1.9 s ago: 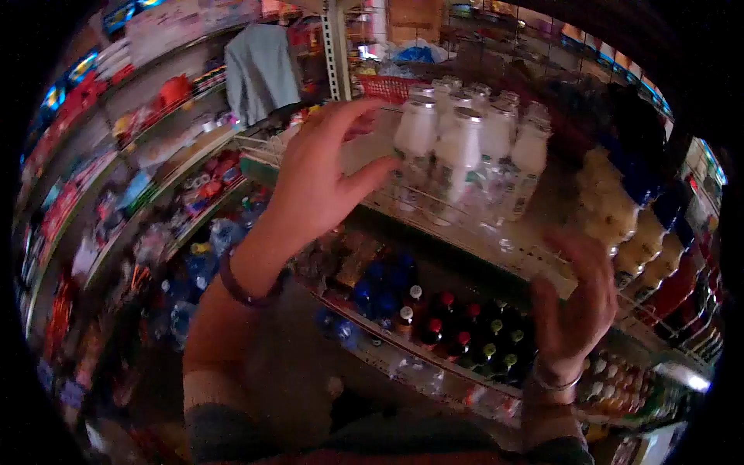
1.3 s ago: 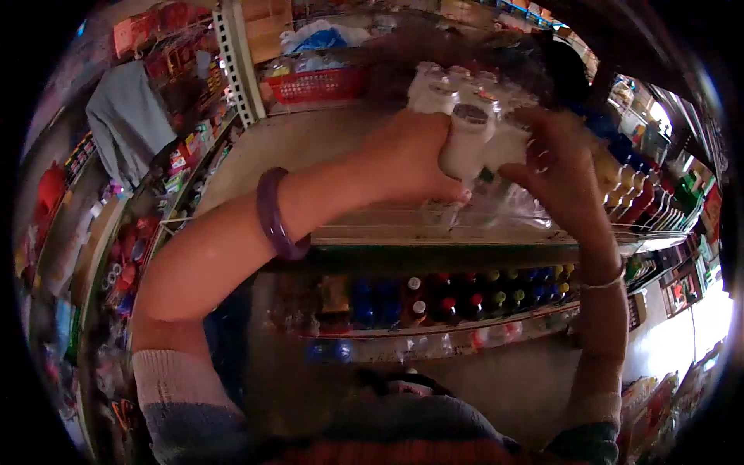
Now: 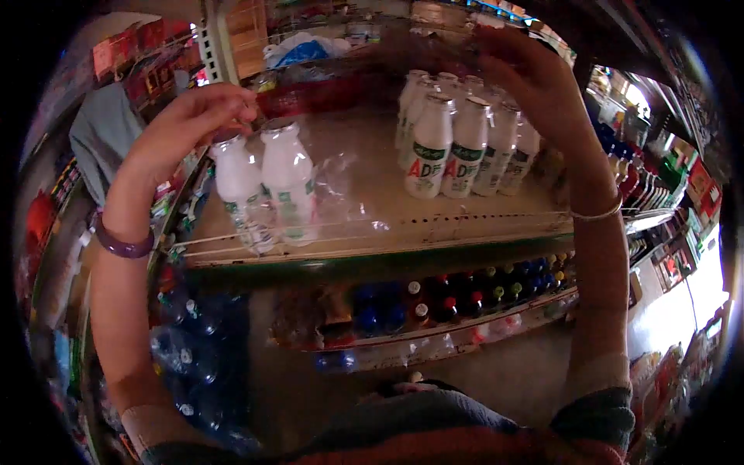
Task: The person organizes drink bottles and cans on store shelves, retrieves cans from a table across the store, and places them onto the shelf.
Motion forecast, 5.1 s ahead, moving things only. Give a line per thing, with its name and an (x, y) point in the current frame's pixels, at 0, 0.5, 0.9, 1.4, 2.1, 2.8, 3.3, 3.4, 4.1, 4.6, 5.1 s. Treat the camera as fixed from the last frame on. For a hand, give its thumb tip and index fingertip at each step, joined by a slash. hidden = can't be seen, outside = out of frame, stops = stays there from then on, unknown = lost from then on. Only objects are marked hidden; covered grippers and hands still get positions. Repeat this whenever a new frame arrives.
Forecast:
four-pack of white milk bottles: (474, 149) (468, 153) (439, 138) (284, 127) (255, 150) (266, 147) stops
four-pack of white milk bottles: (453, 110) (453, 110) (453, 110) (453, 110) (453, 110) (454, 137) (433, 131) (411, 113) (272, 107) (269, 112) (267, 117)
left hand: (237, 110)/(249, 100) (455, 129)/(461, 99) (388, 101)/(396, 82) (213, 121)/(224, 99) (201, 142)/(207, 121) (427, 95)/(431, 71) (382, 93)/(390, 77) (344, 78)/(353, 65) (202, 121)/(217, 102) (207, 124)/(221, 106) (304, 59)/(317, 44)
right hand: (484, 62)/(481, 35) (534, 130)/(538, 110) (506, 107)/(508, 91) (321, 90)/(340, 78) (306, 110)/(315, 89) (512, 112)/(513, 91) (489, 94)/(489, 78) (457, 75)/(460, 61) (287, 89)/(305, 74) (309, 89)/(316, 78) (479, 93)/(473, 67)

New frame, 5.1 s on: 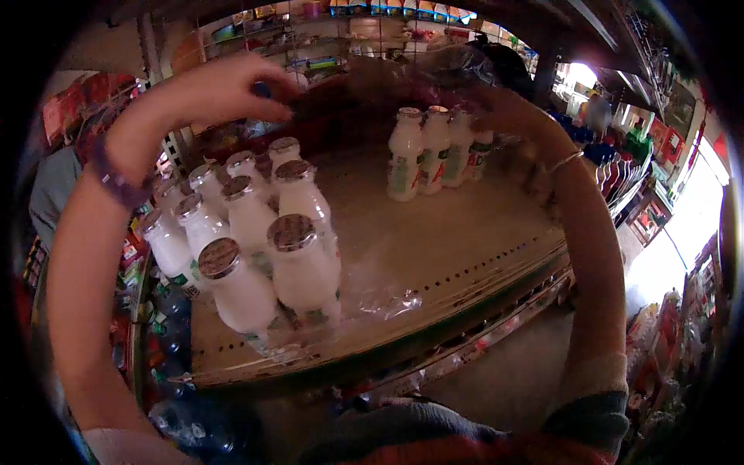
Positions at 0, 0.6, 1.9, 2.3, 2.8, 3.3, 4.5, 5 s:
four-pack of white milk bottles: (442, 151) (448, 156) (238, 155) (232, 155) (262, 160) stops
yellow drink bottle with blue cap: hidden hidden hidden hidden hidden (586, 184) (505, 191) (406, 210)
left hand: (285, 115)/(293, 90) (402, 133)/(407, 119) (180, 173)/(197, 160) (176, 176)/(193, 157) (156, 130)/(162, 114) (559, 117)/(548, 95) (514, 196)/(494, 139) (409, 223)/(376, 173)
right hand: (472, 125)/(460, 95) (495, 139)/(486, 116) (279, 143)/(271, 135) (272, 144)/(269, 136) (423, 78)/(416, 56) (600, 142)/(592, 121) (521, 140)/(516, 129) (418, 174)/(422, 146)

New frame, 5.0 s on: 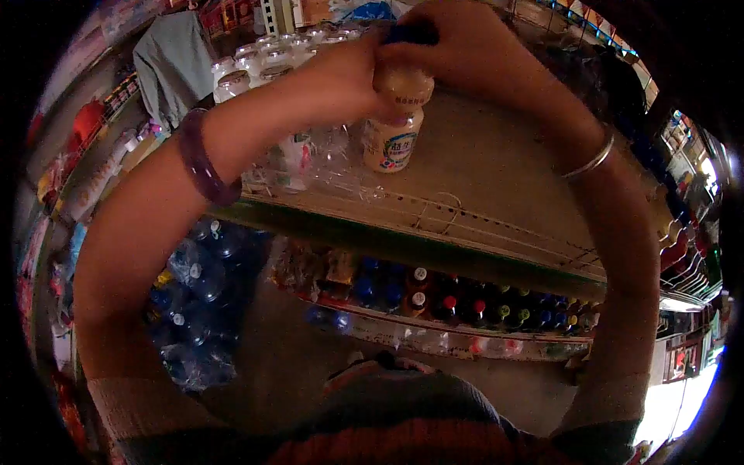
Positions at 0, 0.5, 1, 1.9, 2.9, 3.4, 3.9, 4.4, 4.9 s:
yellow drink bottle with blue cap: (398, 107) (398, 117) (402, 137) (395, 136) (392, 144) stops
yellow drink bottle with blue cap: hidden hidden hidden hidden (628, 190) (622, 184) (443, 92) (406, 57) (385, 82)
left hand: (395, 119)/(392, 73) (367, 184)/(342, 177) (369, 177)/(354, 141) (380, 145)/(390, 65) (635, 164)/(649, 153) (627, 146)/(641, 135) (438, 48)/(469, 32) (391, 55)/(418, 40) (227, 20)/(237, 0)
right hand: (384, 57)/(423, 51) (376, 61)/(428, 73) (378, 71)/(450, 85) (416, 100)/(429, 82) (666, 206)/(671, 209) (637, 167)/(642, 152) (460, 83)/(456, 75) (414, 88)/(410, 83) (435, 156)/(418, 119)

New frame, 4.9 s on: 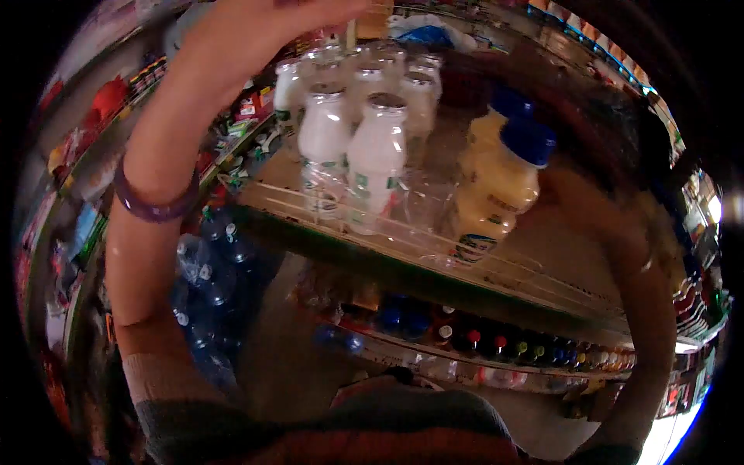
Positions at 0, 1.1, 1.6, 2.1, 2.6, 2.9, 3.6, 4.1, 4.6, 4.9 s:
opened plastic pack of two white milk bottles: (351, 157) (302, 141) (334, 153) stops
yellow drink bottle with blue cap: (498, 195) (503, 197) (499, 193) (479, 180) (475, 183) (467, 184) hidden hidden (472, 189) (472, 189)
yellow drink bottle with blue cap: (663, 292) (663, 292) (663, 292) (663, 292) (663, 292) (663, 292) (663, 292) (663, 289) (633, 189) (513, 114)
left hand: (350, 20)/outside (287, 143)/(284, 95) (453, 235)/(458, 140) (464, 230)/(462, 129) (467, 240)/(477, 169) (462, 243)/(462, 182) (651, 265)/(672, 242) (673, 293)/(682, 256) (649, 160)/(658, 141) (504, 80)/(518, 57)
right hand: (520, 218)/(503, 176) (502, 253)/(487, 215) (497, 252)/(480, 204) (480, 250)/(467, 204) (479, 248)/(467, 200) (485, 248)/(477, 206) (689, 271)/(698, 255) (681, 278)/(692, 260) (662, 149)/(654, 135) (518, 79)/(527, 67)

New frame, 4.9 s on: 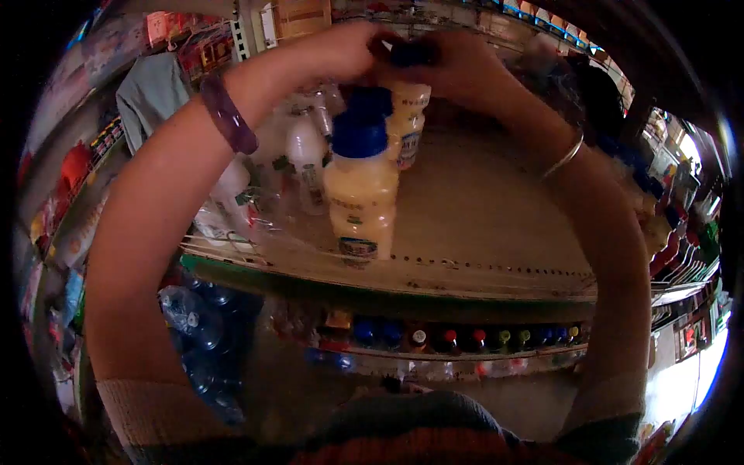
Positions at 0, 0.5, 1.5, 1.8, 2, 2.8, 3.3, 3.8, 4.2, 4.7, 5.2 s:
yellow drink bottle with blue cap: (406, 110) (378, 90) (382, 102) stops
yellow drink bottle with blue cap: (629, 216) (629, 216) (629, 216) (634, 218) (631, 221) (506, 194) (440, 206) (432, 215) stops
yellow drink bottle with blue cap: (603, 184) (603, 184) (603, 184) (603, 184) (603, 184) (603, 184) (603, 184) (603, 184) (603, 184) (595, 182) (560, 168)
left hand: (389, 80)/(404, 51) (349, 97)/(384, 78) (480, 44)/(497, 18) (628, 180)/(636, 154) (633, 192)/(640, 166) (557, 178)/(551, 137) (485, 197)/(494, 137) (420, 170)/(486, 96) (534, 110)/(553, 85) (590, 142)/(601, 133) (577, 127)/(579, 121)
right hand: (396, 74)/(413, 57) (389, 90)/(368, 71) (610, 117)/(607, 100) (644, 178)/(648, 176) (636, 193)/(643, 186) (520, 148)/(522, 109) (439, 173)/(453, 129) (450, 190)/(467, 150) (618, 120)/(619, 97) (600, 156)/(607, 142) (563, 132)/(567, 117)

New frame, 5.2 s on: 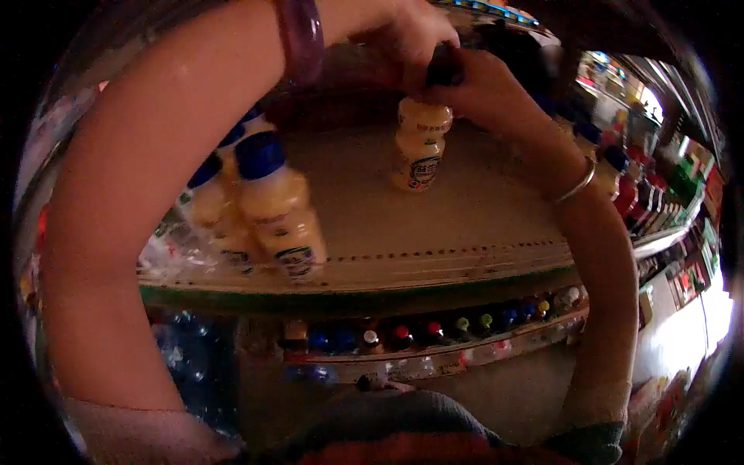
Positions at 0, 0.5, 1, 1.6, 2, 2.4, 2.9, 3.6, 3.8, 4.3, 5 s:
yellow drink bottle with blue cap: (422, 134) (301, 129) (290, 130) (300, 151) (285, 132) stops
yellow drink bottle with blue cap: (533, 140) (533, 140) (533, 140) (533, 140) (534, 143) (531, 140) (435, 117) (291, 95) (289, 95) (298, 98) (224, 129)
left hand: (419, 83)/(435, 76) (273, 128)/(318, 98) (269, 134)/(302, 107) (267, 133)/(301, 105) (449, 60)/(468, 41) (519, 123)/(521, 102) (443, 82)/(455, 62) (272, 112)/(298, 91) (267, 115)/(297, 96) (282, 108)/(311, 88) (184, 198)/(185, 165)
right hand: (420, 96)/(434, 79) (290, 128)/(298, 115) (313, 167)/(302, 148) (333, 173)/(333, 162) (520, 96)/(528, 87) (529, 105)/(537, 97) (444, 59)/(435, 56) (286, 99)/(285, 90) (285, 104)/(285, 97) (299, 106)/(298, 90) (322, 248)/(314, 220)

